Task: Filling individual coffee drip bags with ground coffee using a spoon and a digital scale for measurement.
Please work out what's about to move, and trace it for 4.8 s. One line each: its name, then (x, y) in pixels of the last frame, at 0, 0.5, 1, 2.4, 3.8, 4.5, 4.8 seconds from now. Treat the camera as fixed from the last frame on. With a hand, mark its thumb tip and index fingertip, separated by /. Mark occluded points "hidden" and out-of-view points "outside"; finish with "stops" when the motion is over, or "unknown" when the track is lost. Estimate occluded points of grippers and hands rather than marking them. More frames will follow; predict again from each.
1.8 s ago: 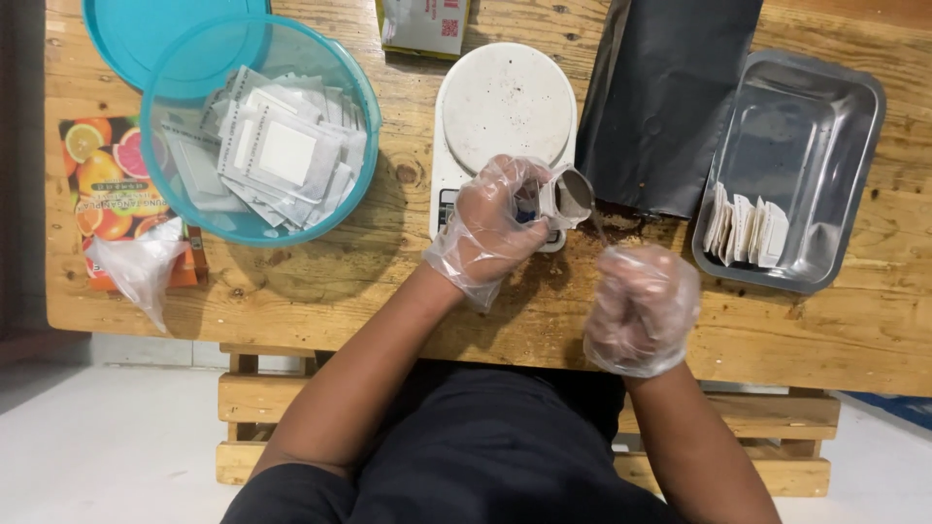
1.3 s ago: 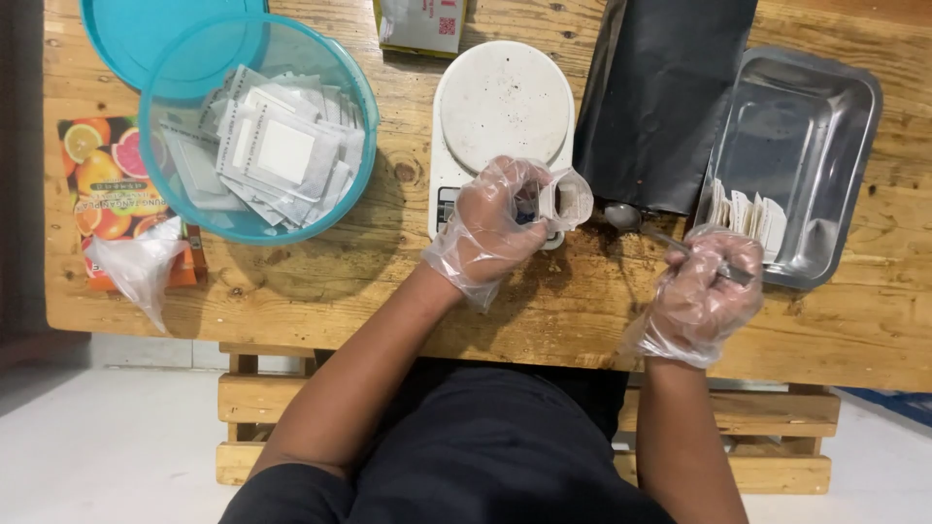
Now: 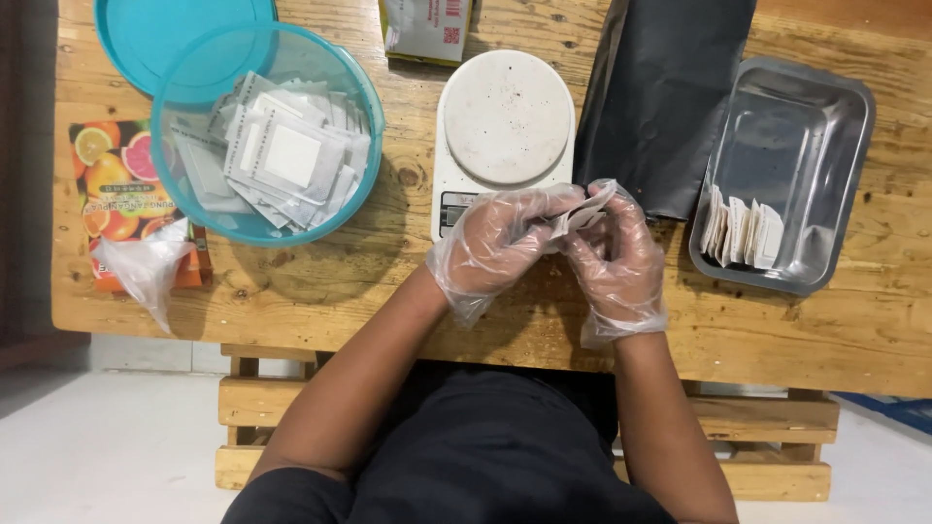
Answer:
white coffee drip bag: (580, 218) (557, 217) (525, 183) (500, 122) (510, 121) (523, 96) (532, 102)
left hand: (557, 222)/(582, 195) (546, 204)/(549, 205) (487, 171)/(494, 181) (469, 124)/(462, 111) (486, 97)/(481, 89) (493, 73)/(496, 73) (503, 75)/(504, 72)
right hand: (559, 228)/(599, 185) (559, 222)/(582, 209) (543, 185)/(557, 178) (565, 123)/(568, 120) (541, 122)/(552, 100) (545, 101)/(551, 96) (557, 104)/(564, 96)

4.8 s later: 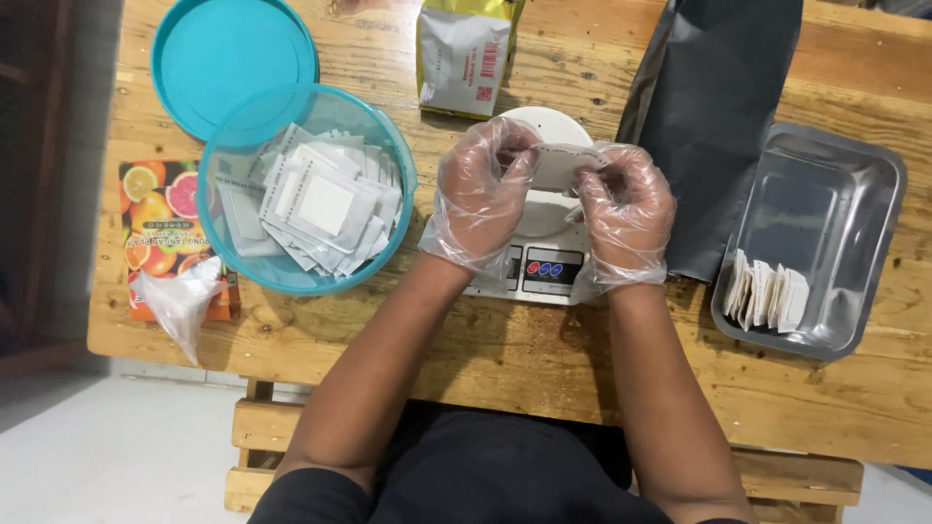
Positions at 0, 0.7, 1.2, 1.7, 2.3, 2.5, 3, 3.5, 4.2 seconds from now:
white coffee drip bag: (561, 169) (723, 212) (891, 294) (826, 309) (827, 304) (821, 309) (799, 319) (810, 326) (820, 320)
left hand: (533, 143)/(535, 141) (703, 185)/(711, 181) (862, 252)/(897, 266) (822, 282)/(812, 284) (809, 285)/(814, 290) (804, 289)/(806, 293) (779, 304)/(783, 307) (810, 322)/(796, 314) (816, 309)/(805, 298)
right hand: (585, 167)/(592, 161) (736, 214)/(748, 214) (889, 306)/(908, 317) (805, 336)/(810, 337) (812, 324)/(828, 312) (810, 329)/(829, 316) (794, 336)/(815, 326) (797, 337)/(811, 320) (812, 325)/(825, 314)

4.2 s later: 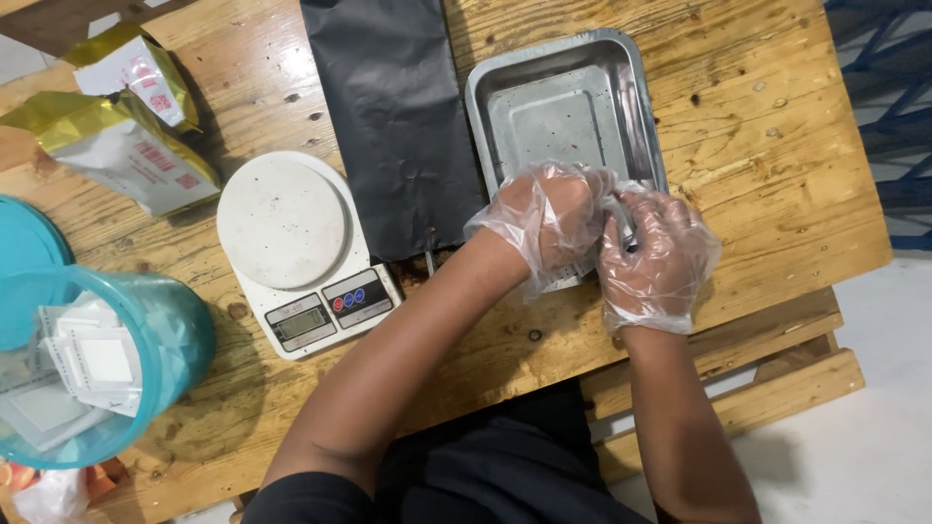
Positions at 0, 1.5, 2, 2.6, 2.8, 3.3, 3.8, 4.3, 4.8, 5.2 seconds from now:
white coffee drip bag: (612, 215) (593, 226) stops
white coffee drip bag: (106, 358) (106, 358) (106, 358) (106, 358) (106, 358) (106, 358) (106, 358) (106, 358) (106, 358) (39, 352)
left hand: (588, 212)/(588, 201) (207, 295)/(201, 274) (42, 386)/(27, 367) (14, 397)/(5, 393) (34, 390)/(25, 392) (45, 392)/(25, 378) (58, 387)/(27, 370) (71, 380)/(29, 361) (84, 376)/(37, 350) (82, 377)/(35, 348)
right hand: (617, 219)/(620, 204) (150, 301)/(130, 284) outside (107, 369)/(62, 327) (133, 346)/(106, 327) (132, 350)/(112, 331) (121, 359)/(122, 342) (128, 349)/(130, 343) (136, 348)/(151, 342) (48, 388)/(67, 368)

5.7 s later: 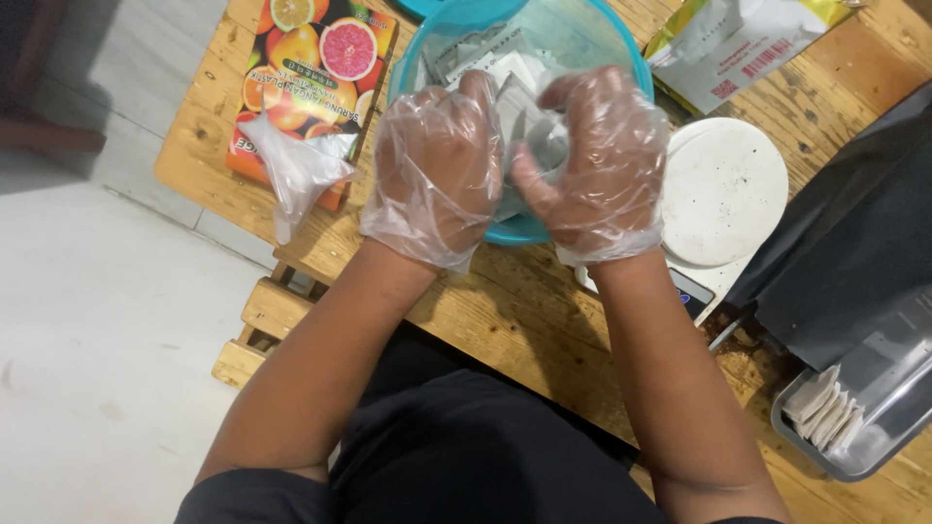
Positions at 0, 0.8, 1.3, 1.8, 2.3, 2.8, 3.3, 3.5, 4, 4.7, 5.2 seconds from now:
white coffee drip bag: (515, 111) (509, 119) (510, 121) (506, 119) (507, 120) (509, 121) (529, 116) (535, 115) (514, 123) (527, 130) (534, 126)
left hand: (500, 136)/(498, 70) (496, 128)/(497, 72) (493, 128)/(495, 77) (495, 120)/(498, 77) (493, 116)/(498, 80) (491, 112)/(499, 83) (499, 119)/(522, 87) (509, 146)/(528, 75) (526, 151)/(517, 76) (532, 153)/(496, 104) (512, 145)/(489, 81)
right hand: (538, 128)/(550, 97) (502, 146)/(522, 95) (500, 143)/(530, 103) (500, 154)/(525, 96) (509, 155)/(525, 97) (522, 164)/(538, 96) (547, 139)/(551, 94) (545, 135)/(551, 87) (535, 137)/(540, 82) (547, 136)/(548, 96) (554, 139)/(549, 99)

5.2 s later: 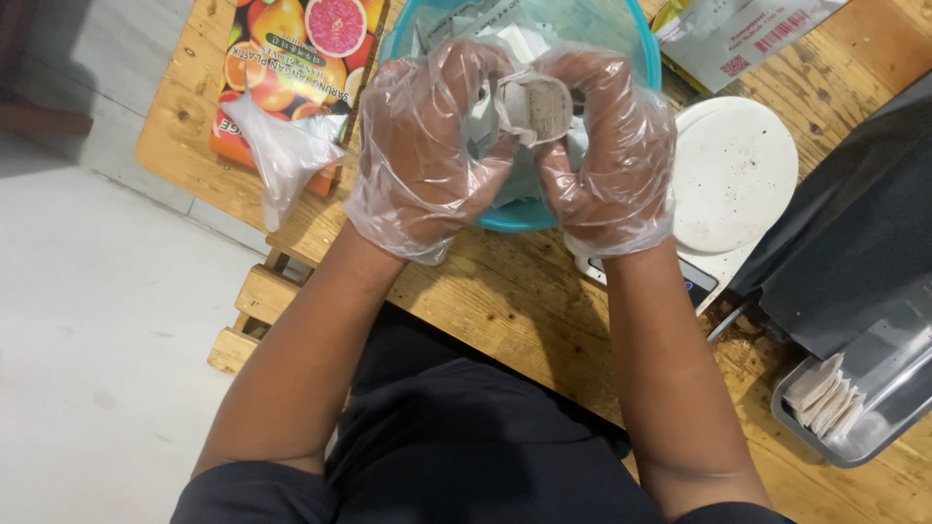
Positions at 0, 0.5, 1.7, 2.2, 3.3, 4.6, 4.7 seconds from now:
metal spoon: (725, 323) (725, 323) (725, 323) (725, 323) hidden (749, 317) (747, 316)
white coffee drip bag: (533, 108) (527, 117) (537, 111) (610, 134) (848, 309) (754, 342) (754, 341)
left hand: (510, 128)/(485, 58) (498, 114)/(497, 75) (511, 128)/(480, 52) (597, 142)/(589, 87) (811, 307)/(858, 278) (724, 340)/(753, 319) (721, 339)/(751, 318)
right hand: (555, 122)/(549, 79) (554, 126)/(552, 79) (548, 133)/(557, 76) (624, 165)/(638, 98) (866, 353)/outside (723, 327)/(730, 333) (725, 327)/(734, 331)

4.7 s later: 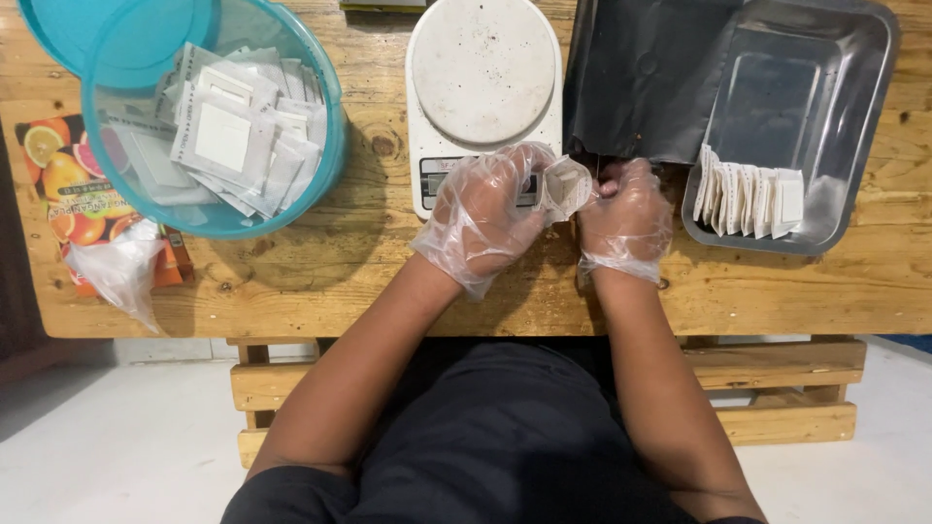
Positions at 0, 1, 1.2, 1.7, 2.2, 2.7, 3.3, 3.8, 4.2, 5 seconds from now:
metal spoon: (600, 169) hidden hidden (613, 169) (627, 218) (641, 238) (610, 126) (560, 106) (552, 104) (683, 203)
white coffee drip bag: (566, 188) (577, 164) (576, 164) (574, 177) (566, 198) (545, 178) (517, 72) (516, 67) (509, 80) (549, 131)
left hand: (539, 205)/(548, 169) (554, 178)/(566, 141) (553, 177)/(565, 141) (549, 185)/(560, 151) (544, 200)/(548, 178) (523, 184)/(526, 148) (522, 89)/(495, 47) (499, 85)/(494, 45) (481, 97)/(484, 59) (524, 150)/(527, 106)
right hand: (596, 190)/(606, 189) (617, 167)/(621, 169) (610, 159)/(610, 165) (620, 176)/(617, 180) (655, 245)/(649, 245) (684, 266)/(676, 275) (660, 146)/(655, 161) (543, 75)/(539, 87) (586, 148)/(584, 134) (738, 224)/(718, 223)

